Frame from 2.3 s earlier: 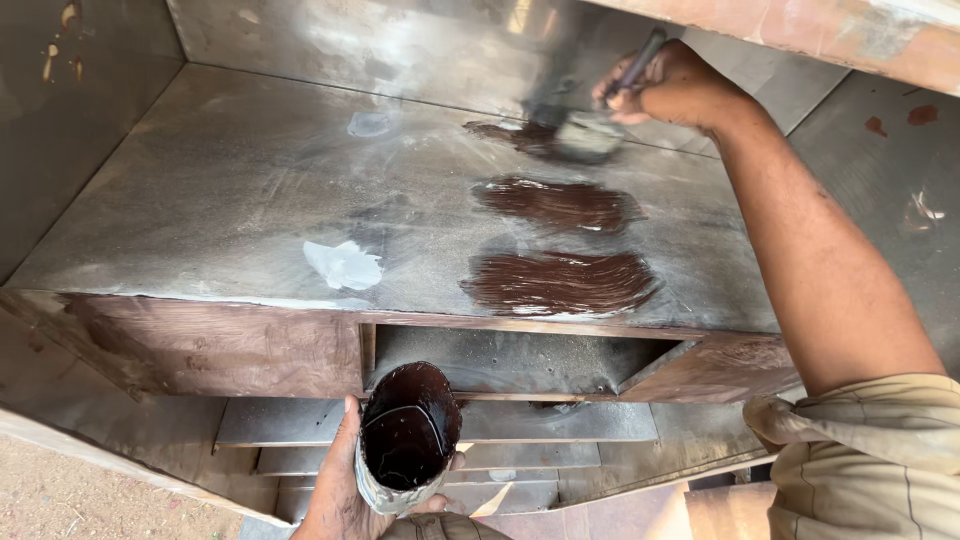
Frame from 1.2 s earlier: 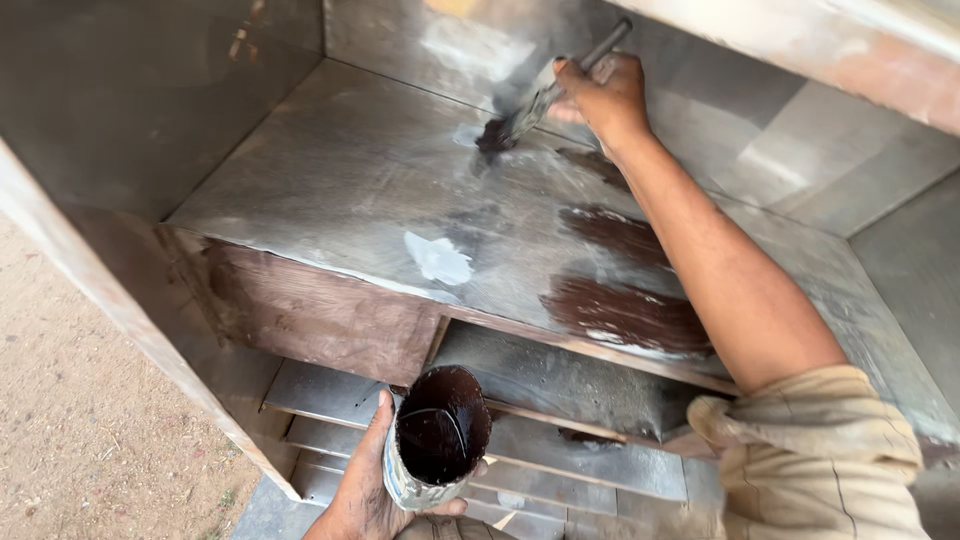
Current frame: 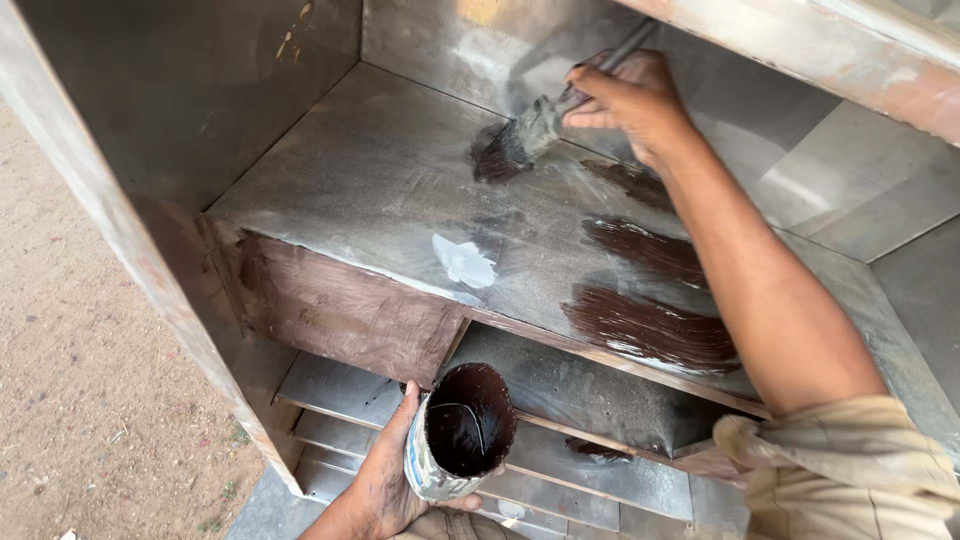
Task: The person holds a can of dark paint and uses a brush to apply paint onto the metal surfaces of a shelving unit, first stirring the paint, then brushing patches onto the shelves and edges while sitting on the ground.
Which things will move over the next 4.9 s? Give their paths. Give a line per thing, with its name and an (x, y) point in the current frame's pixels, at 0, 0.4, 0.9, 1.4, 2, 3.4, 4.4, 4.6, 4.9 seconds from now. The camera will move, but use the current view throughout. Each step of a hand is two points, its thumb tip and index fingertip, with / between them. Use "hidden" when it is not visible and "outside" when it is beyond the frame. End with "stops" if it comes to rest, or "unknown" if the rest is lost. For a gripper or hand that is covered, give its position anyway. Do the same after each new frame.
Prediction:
can of dark paint: (461, 432) (468, 446) (469, 461) (450, 469) (453, 474) (487, 468) (494, 481) (504, 485) (489, 483)
paintbrush with grey handle: (557, 108) (542, 187) (536, 198) (552, 197) (391, 153) (792, 293) (825, 311) (698, 276) (809, 301)
left hand: (408, 382)/(483, 404) (411, 397)/(484, 415) (410, 413)/(485, 429) (387, 423)/(465, 430) (386, 429)/(469, 442) (443, 411)/(512, 444) (453, 420)/(520, 459) (465, 421)/(535, 464) (449, 422)/(518, 462)
right hand: (574, 81)/(577, 89) (560, 158)/(552, 153) (556, 177)/(549, 169) (566, 174)/(553, 165) (418, 147)/(407, 135) (786, 281)/(774, 270) (842, 293)/(835, 289) (742, 259)/(732, 247) (819, 290)/(798, 278)

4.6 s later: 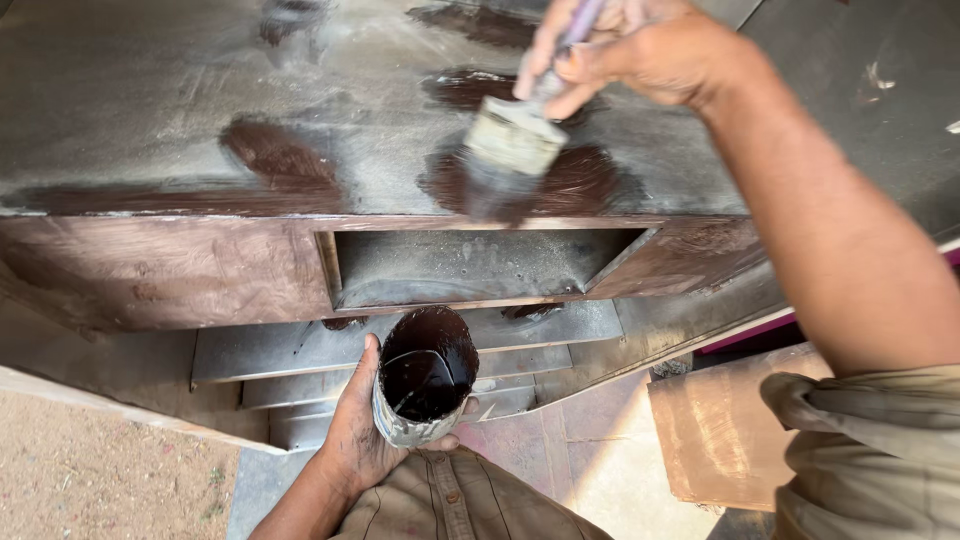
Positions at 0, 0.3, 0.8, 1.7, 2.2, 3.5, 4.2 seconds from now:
can of dark paint: (425, 376) (410, 381) (431, 376) (413, 372) (409, 376) (382, 376) (381, 362)
paintbrush with grey handle: (537, 102) (652, 96) (540, 69) (556, 16) (501, 1) (574, 30) (700, 174)
left hand: (364, 335)/(450, 347) (348, 342)/(434, 351) (371, 334)/(452, 348) (350, 334)/(440, 344) (343, 341)/(431, 347) (314, 348)/(403, 344) (322, 331)/(408, 339)
right hand: (574, 68)/(560, 56) (658, 81)/(638, 74) (579, 42)/(566, 41) (566, 6)/outside outside (607, 10)/(600, 6) (702, 192)/(692, 187)

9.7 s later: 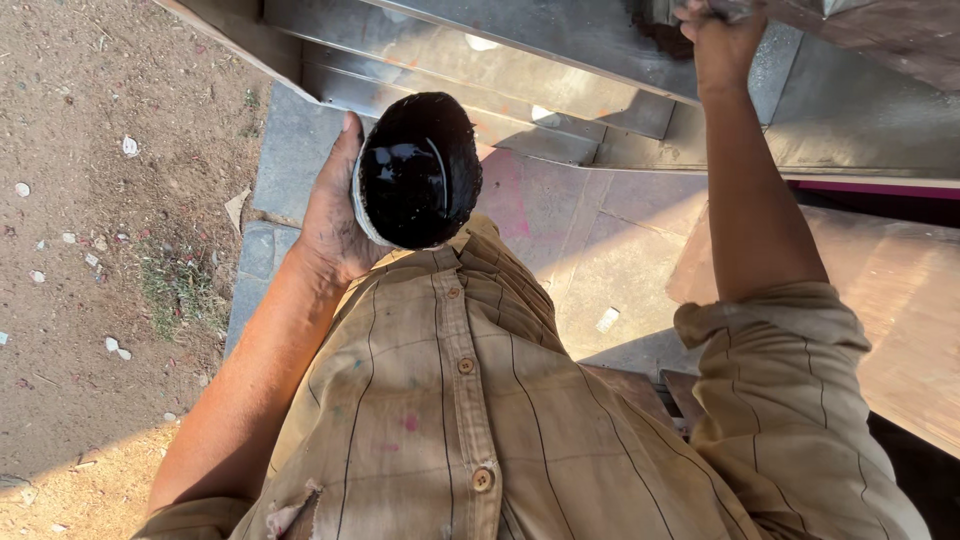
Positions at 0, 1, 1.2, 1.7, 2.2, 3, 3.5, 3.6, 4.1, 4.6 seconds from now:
can of dark paint: (415, 171) (479, 283) (492, 292) (562, 244) (577, 251) (556, 241) (524, 224) (511, 215) (479, 171) (477, 134)
paintbrush with grey handle: (693, 18) (559, 355) (551, 365) (623, 281) (608, 269) (588, 258) (556, 238) (542, 226) (506, 177) (515, 150)
left hand: (341, 115)/(436, 130) (508, 234)/(536, 281) (519, 243)/(549, 286) (587, 184)/(598, 223) (611, 195)/(595, 232) (465, 336)/(454, 349) (495, 364)/(465, 372) (462, 340)/(445, 346) (466, 203)/(482, 153) (479, 160)/(486, 115)
right hand: outside (525, 330)/(533, 339) (517, 341)/(526, 360) (583, 278)/(593, 277) (587, 268)/(588, 278) (566, 253)/(567, 262) (534, 238)/(537, 247) (521, 230)/(525, 236) (490, 178)/(494, 185) (504, 139)/(504, 151)

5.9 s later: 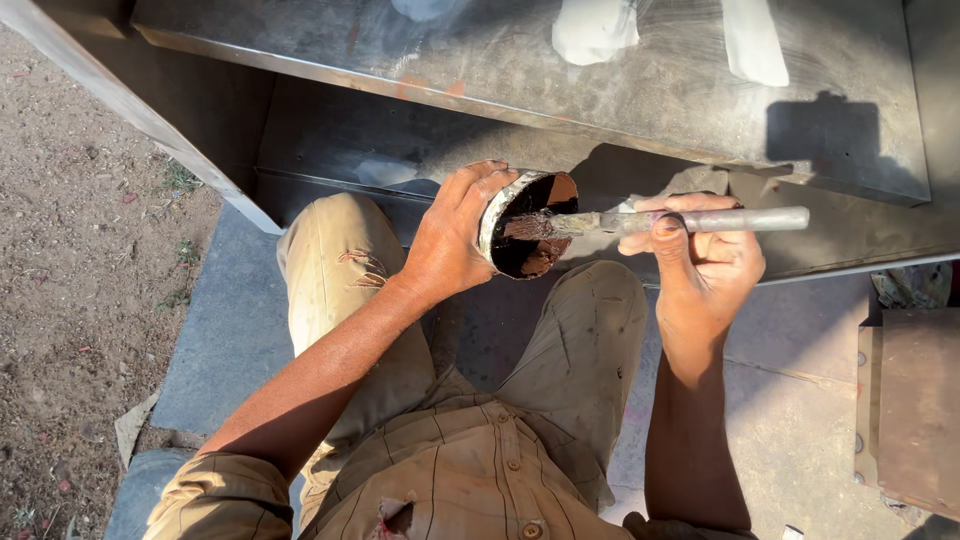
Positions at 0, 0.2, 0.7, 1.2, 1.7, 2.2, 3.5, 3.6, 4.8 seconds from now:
can of dark paint: (526, 224) (534, 221) (555, 224) (623, 128) (577, 167) (484, 174) (478, 171) stops
paintbrush with grey handle: (638, 222) (629, 210) (691, 213) (827, 167) (720, 27) outside outside outside outside
left hand: (517, 245)/(511, 171) (521, 244)/(520, 171) (533, 259)/(541, 170) (603, 210)/(601, 65) (596, 245)/(558, 122) (522, 216)/(485, 138) (520, 216)/(488, 130) (520, 216)/(487, 128) (515, 223)/(482, 131)
right hand: (662, 216)/(675, 203) (623, 208)/(636, 197) (723, 205)/(724, 193) (901, 175)/(880, 167) (770, 17)/(771, 6) outside outside outside outside

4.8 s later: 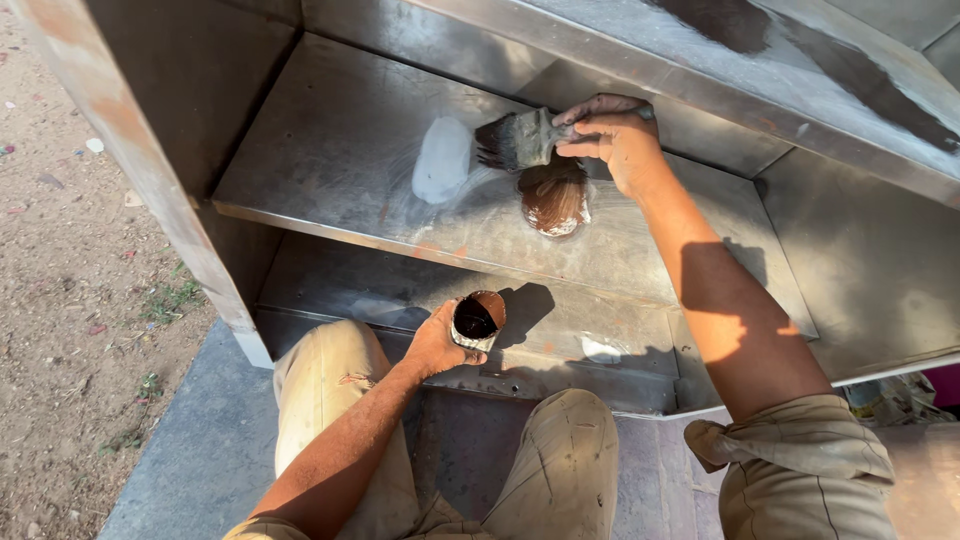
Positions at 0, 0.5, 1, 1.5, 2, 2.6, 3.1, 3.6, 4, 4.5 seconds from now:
can of dark paint: (477, 320) (469, 319) (465, 321) (463, 323) (462, 323) (465, 323) (468, 322) (486, 318) (497, 326) (515, 331)
paintbrush with grey handle: (561, 132) (499, 114) (477, 136) (503, 132) (515, 132) (486, 116) (533, 115) (743, 203) (725, 191) (726, 190)
left hand: (514, 358)/(483, 284) (504, 359)/(475, 283) (497, 361)/(471, 282) (495, 363)/(469, 279) (496, 363)/(468, 280) (499, 363)/(471, 281) (504, 361)/(476, 279) (524, 358)/(497, 277) (544, 367)/(520, 291) (554, 320)/(529, 295)
right hand: (572, 116)/(564, 117) (488, 93)/(485, 101) (477, 97)/(472, 106) (500, 101)/(497, 111) (515, 93)/(515, 102) (480, 84)/(474, 92) (574, 82)/(563, 84) (751, 164)/(744, 178) (747, 149)/(735, 162) (738, 156)/(733, 163)

